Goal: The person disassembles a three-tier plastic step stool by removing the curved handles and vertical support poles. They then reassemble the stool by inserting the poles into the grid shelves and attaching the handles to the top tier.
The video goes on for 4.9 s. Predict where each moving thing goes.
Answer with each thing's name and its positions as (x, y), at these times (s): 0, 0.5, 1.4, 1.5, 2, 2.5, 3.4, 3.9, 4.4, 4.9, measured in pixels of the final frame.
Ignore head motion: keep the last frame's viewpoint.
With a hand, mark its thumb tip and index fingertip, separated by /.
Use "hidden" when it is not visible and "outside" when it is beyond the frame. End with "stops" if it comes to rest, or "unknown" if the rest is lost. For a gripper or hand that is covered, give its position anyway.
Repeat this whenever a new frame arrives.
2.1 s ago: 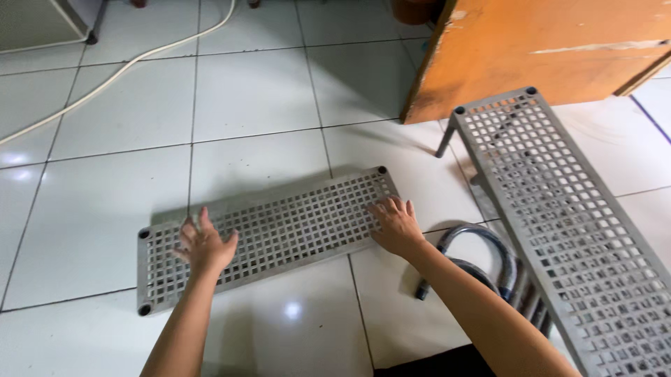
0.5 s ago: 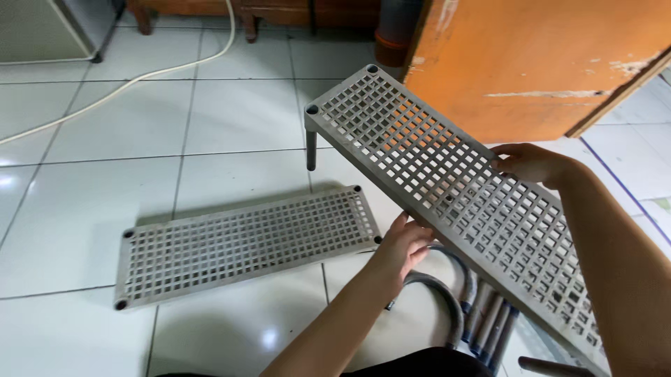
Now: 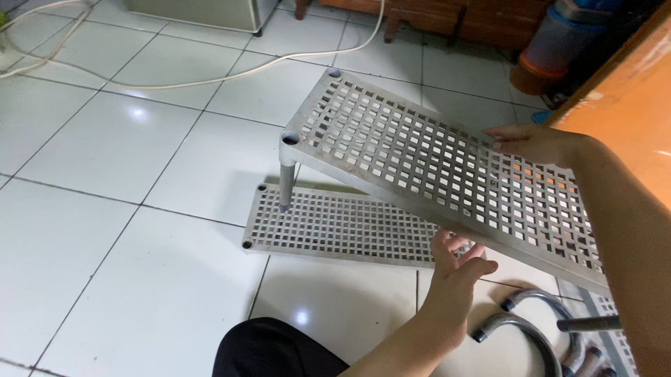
gray grid shelf with long legs: (451, 176) (375, 181) (372, 184) (372, 186) (377, 186) (370, 193) (342, 193) (345, 191) (322, 193) (357, 195)
left hand: (488, 267)/(455, 225) (398, 245)/(372, 223) (395, 244)/(372, 230) (394, 244)/(370, 231) (390, 247)/(363, 236) (379, 244)/(361, 232) (370, 240)/(370, 239) (369, 243)/(366, 242) (436, 276)/(437, 270) (527, 186)/(515, 157)
right hand: (493, 147)/(484, 134) (401, 148)/(395, 139) (392, 151)/(387, 144) (391, 153)/(386, 145) (403, 154)/(398, 140) (561, 194)/(550, 174) (469, 271)/(473, 259) (470, 272)/(471, 263) (482, 256)/(482, 247) (466, 225)/(464, 216)

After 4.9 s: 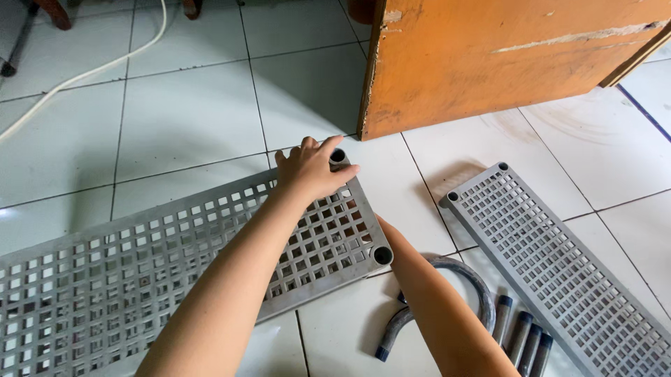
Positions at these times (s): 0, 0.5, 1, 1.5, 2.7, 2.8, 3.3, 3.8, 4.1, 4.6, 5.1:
gray grid shelf with long legs: (147, 278) (152, 274) (152, 277) (168, 270) (164, 223) stops
straight gray pole with blue ends: (501, 323) (501, 323) (501, 323) (501, 323) (488, 331) (489, 327) (434, 236) (405, 210) (402, 212) (401, 225) (394, 225)
left hand: (358, 170)/(338, 136) (356, 169)/(339, 146) (360, 171)/(342, 147) (375, 166)/(351, 129) (482, 329)/(499, 307) (473, 320)/(504, 302) (454, 275)/(450, 247) (415, 250)/(401, 227) (412, 246)/(399, 224) (414, 251)/(392, 233) (401, 249)/(385, 226)
right hand: (347, 216)/(345, 205) (350, 214)/(348, 203) (350, 211)/(348, 201) (383, 236)/(378, 218) (501, 320)/(526, 302) (508, 314)/(521, 288) (449, 255)/(437, 233) (396, 253)/(395, 229) (394, 253)/(391, 226) (396, 255)/(388, 226) (395, 255)/(391, 233)

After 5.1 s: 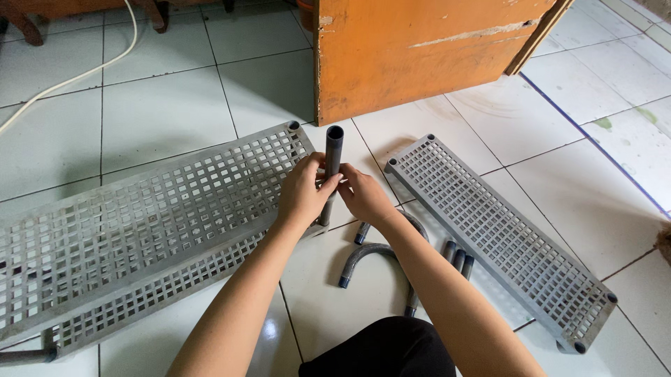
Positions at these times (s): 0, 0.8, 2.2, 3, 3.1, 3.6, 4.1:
straight gray pole with blue ends: (449, 252) (447, 275) (469, 55) (294, 77) stops
left hand: (339, 175)/(328, 162) (450, 264)/(450, 261) (441, 81)/(429, 65) (305, 94)/(292, 85) stops
right hand: (340, 187)/(336, 173) (450, 259)/(444, 256) (433, 81)/(423, 72) (302, 112)/(294, 99) (303, 111)/(294, 100) (302, 112)/(298, 105) (303, 115)/(300, 111)

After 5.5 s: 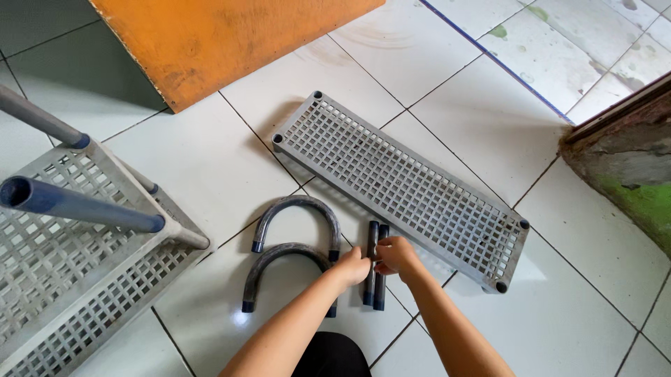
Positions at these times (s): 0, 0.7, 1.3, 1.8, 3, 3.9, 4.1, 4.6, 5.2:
straight gray pole with blue ends: (371, 262) (351, 253) (183, 290) outside outside outside stops
left hand: (369, 259)/(363, 250) (349, 256)/(346, 240) (207, 301)/(201, 275) outside outside unknown
right hand: (377, 246)/(377, 245) (351, 239)/(354, 246) (195, 296)/(205, 275) outside outside outside outside (347, 239)/(358, 221) (369, 267)/(384, 253)

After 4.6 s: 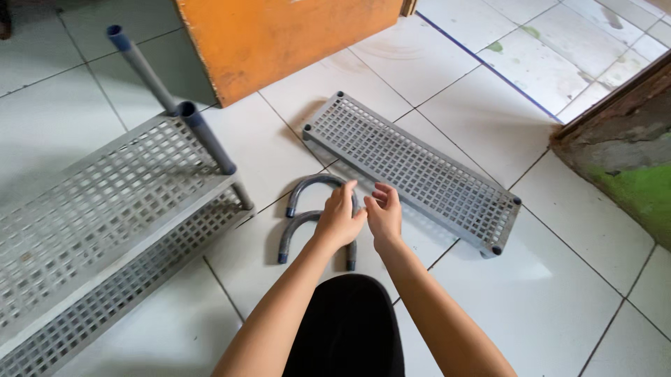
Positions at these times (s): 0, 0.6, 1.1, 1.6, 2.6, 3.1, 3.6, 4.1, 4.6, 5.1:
straight gray pole with blue ends: (392, 237) (387, 239) (341, 227) (162, 238) outside outside outside outside stops
left hand: (364, 210)/(352, 180) (366, 235)/(377, 216) (330, 215)/(336, 204) (174, 244)/(161, 229) outside outside outside outside (26, 155)/outside (333, 148)/(329, 122)
right hand: (367, 199)/(375, 186) (383, 238)/(395, 228) (338, 212)/(337, 200) (200, 243)/(196, 227) outside outside outside outside outside (373, 137)/(377, 126)

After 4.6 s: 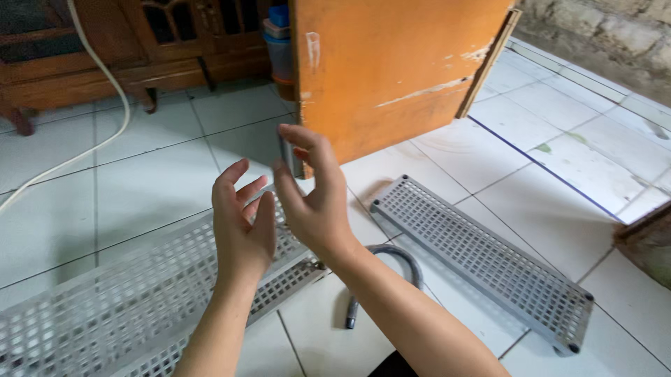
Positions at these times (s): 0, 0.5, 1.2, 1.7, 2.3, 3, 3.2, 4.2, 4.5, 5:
gray grid shelf with short feet: (480, 257) (480, 257) (471, 254) (475, 224) (445, 131) (128, 172) (25, 211) outside (8, 241) (7, 247)
left hand: (269, 190)/(245, 162) (420, 213)/(417, 192) (395, 249)/(392, 234) (411, 235)/(412, 213) (369, 168)/(402, 127) outside outside outside outside outside
right hand: (280, 166)/(286, 130) (446, 208)/(448, 200) (461, 266)/(455, 266) (478, 232)/(473, 233) (490, 143)/(483, 146) (207, 137)/(206, 144) (125, 163)/(136, 171) (94, 195)/(105, 202) (95, 192)/(108, 197) (96, 196)/(105, 204)

